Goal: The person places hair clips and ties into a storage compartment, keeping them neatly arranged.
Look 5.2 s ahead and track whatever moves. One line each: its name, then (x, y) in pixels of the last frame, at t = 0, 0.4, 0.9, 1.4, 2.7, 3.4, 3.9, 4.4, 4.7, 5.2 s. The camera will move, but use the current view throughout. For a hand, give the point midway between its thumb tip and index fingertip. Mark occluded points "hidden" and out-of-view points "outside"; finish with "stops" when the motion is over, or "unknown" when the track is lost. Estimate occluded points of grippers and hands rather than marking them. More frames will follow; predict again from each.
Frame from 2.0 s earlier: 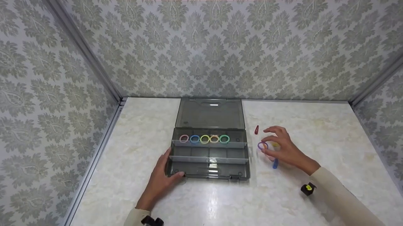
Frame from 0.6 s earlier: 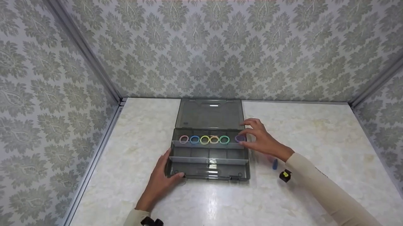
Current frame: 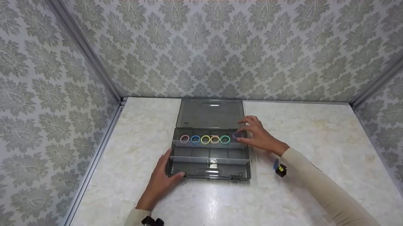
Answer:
right hand: (233, 136) (233, 136) (233, 137) (232, 139) (243, 136) (262, 144) (265, 148) (264, 149) (264, 149) (265, 155)

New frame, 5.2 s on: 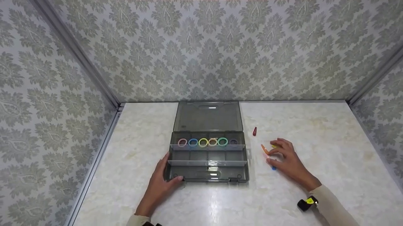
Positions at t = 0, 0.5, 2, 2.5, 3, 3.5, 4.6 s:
pink hair clip: (269, 158) (271, 160) (233, 154) (216, 160) (201, 165) (190, 168) (179, 172)
right hand: (263, 156) (266, 160) (233, 154) (216, 158) (201, 162) (189, 164) (176, 168)

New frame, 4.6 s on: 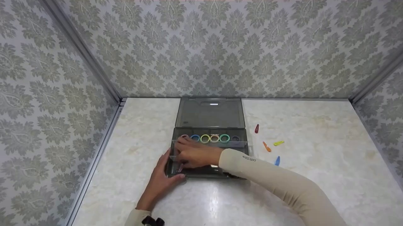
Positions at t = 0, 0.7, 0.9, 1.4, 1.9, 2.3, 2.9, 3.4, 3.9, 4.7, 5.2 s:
right hand: (178, 163) (180, 163) (187, 161) (203, 157) (214, 154) (222, 147) (247, 139) (263, 143) (263, 145) (261, 146) (254, 143)

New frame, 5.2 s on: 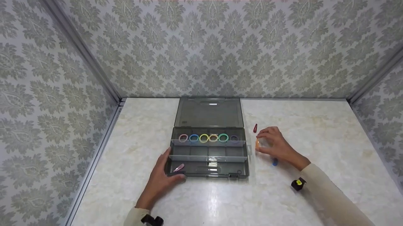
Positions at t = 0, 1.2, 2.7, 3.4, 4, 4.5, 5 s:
orange hair clip: (258, 145) (247, 141) (216, 154) (208, 157) (202, 163) (197, 166) (194, 169)
right hand: (253, 143) (241, 140) (210, 152) (204, 155) (197, 162) (192, 165) (189, 168)

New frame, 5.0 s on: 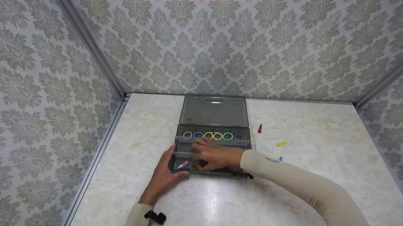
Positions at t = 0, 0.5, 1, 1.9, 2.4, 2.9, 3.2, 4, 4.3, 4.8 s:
right hand: (193, 165) (193, 164) (192, 164) (212, 156) (216, 150) (223, 140) (232, 130) (250, 122) (253, 127) (256, 128)

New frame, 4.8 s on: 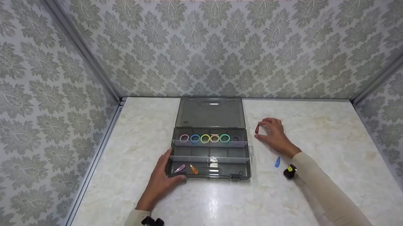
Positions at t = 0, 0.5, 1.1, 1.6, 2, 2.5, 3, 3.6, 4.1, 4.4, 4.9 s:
dark red hair clip: (257, 129) (257, 130) (256, 130) (257, 130) (256, 130) (256, 130) (253, 129) (243, 134) (233, 145) (228, 151) (221, 157)
right hand: (253, 129) (253, 129) (253, 129) (252, 129) (254, 132) (255, 131) (253, 130) (243, 135) (233, 145) (228, 151) (223, 155)

